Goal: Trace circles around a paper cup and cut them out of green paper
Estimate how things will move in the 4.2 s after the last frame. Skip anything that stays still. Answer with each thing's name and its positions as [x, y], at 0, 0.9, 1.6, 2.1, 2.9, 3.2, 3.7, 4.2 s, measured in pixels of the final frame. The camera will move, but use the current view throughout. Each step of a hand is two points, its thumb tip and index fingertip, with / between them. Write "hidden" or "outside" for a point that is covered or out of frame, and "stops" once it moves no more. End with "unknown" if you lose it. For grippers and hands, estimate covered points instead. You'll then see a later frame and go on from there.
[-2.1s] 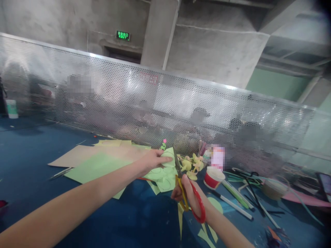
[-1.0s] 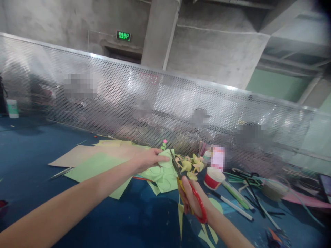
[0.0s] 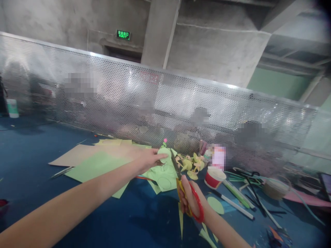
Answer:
green paper circle: [164, 154] [167, 154] [169, 156] [171, 158] [170, 159] [170, 158] [168, 157] [166, 156]
left hand: [171, 155]/[169, 157] [172, 155]/[169, 158] [175, 158]/[175, 159] [176, 159]/[174, 162] [175, 159]/[175, 162] [174, 159]/[174, 162] [172, 158]/[172, 161] [169, 156]/[169, 160]

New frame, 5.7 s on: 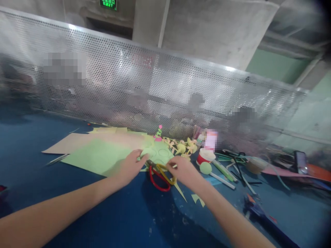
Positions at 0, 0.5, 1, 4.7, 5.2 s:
green paper circle: [149, 153] [147, 155] [146, 159] [148, 146] [148, 144]
left hand: [147, 154]/[144, 155] [149, 158]/[149, 157] [149, 156]/[147, 155] [155, 146]/[154, 143] [154, 145]/[154, 141]
right hand: [171, 164]/[168, 167] [193, 169]/[195, 165] unknown

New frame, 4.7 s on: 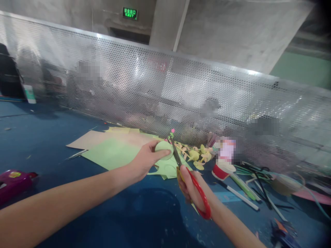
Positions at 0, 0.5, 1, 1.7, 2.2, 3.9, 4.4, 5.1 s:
red and yellow scissors: hidden hidden hidden [186, 178] hidden [235, 178] [249, 172] [256, 179]
green paper circle: [164, 149] [164, 148] [163, 147] [164, 147] [162, 146] [217, 184] [226, 178] [229, 185]
green paper circle: hidden hidden hidden hidden hidden [195, 181] [211, 188] [236, 199]
left hand: [171, 151]/[169, 146] [170, 150]/[169, 145] [169, 149]/[168, 146] [171, 150]/[168, 147] [169, 149]/[167, 147] [178, 177]/[181, 171] [203, 176]/[198, 181] [231, 204]/[225, 192]

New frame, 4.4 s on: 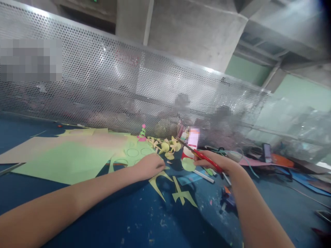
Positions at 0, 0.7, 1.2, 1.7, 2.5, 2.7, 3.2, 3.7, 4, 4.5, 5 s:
red and yellow scissors: [201, 155] [205, 160] [212, 155] [211, 154] [207, 158] [208, 158] [208, 158] [208, 161] [207, 160] [206, 159] [205, 157]
green paper circle: [188, 164] [191, 169] [190, 179] stops
green paper circle: [173, 176] [193, 180] [192, 182] hidden hidden hidden hidden hidden hidden hidden hidden
narrow pointed paper scrap: [156, 186] [156, 186] [177, 199] [157, 167] [158, 200] [153, 205] hidden hidden hidden hidden [55, 119]
curved green paper offcut: [184, 196] [184, 196] [185, 199] [160, 162] [183, 213] [183, 213] [188, 220] [185, 223] [177, 224] [107, 162] [56, 118]
left hand: [167, 166]/[164, 172] [188, 185]/[186, 176] [177, 199]/[180, 201] [158, 159]/[159, 160] [157, 191]/[158, 194] [161, 189]/[160, 192] [184, 218]/[181, 210] [188, 238]/[188, 220] [181, 220]/[187, 216] [181, 196]/[158, 196] [91, 122]/[82, 125]
right hand: [192, 164]/[197, 163] [196, 170]/[202, 167] [202, 167]/[208, 170] [199, 162]/[200, 169] [194, 162]/[196, 170] [195, 162]/[197, 170] [193, 160]/[196, 170] stops

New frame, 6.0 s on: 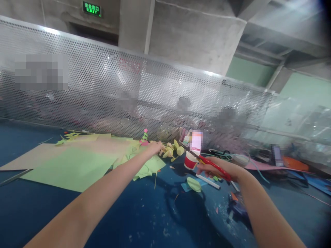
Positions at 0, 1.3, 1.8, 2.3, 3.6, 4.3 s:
bunch of yellow paper ornaments: [171, 149] [172, 148] [172, 149] [172, 149] [176, 154] [176, 155]
left hand: [165, 148]/[163, 145] [162, 145]/[160, 146] [163, 150]/[162, 147] [166, 150]/[165, 146] [179, 142]/[183, 140] [175, 144]/[180, 140]
right hand: [195, 166]/[198, 171] [196, 168]/[200, 172] [196, 167]/[200, 171] [196, 167]/[200, 171] [199, 163]/[198, 165] [199, 163]/[199, 164]

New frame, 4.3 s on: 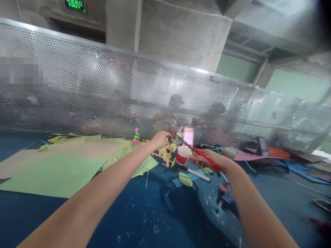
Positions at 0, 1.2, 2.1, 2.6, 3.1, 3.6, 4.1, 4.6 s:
left hand: [166, 142]/[171, 137] [170, 141]/[173, 134] [154, 155]/[157, 155] [156, 143]/[160, 145] [164, 139]/[167, 140] [164, 144]/[168, 145] [156, 139]/[165, 138] [158, 150]/[154, 152]

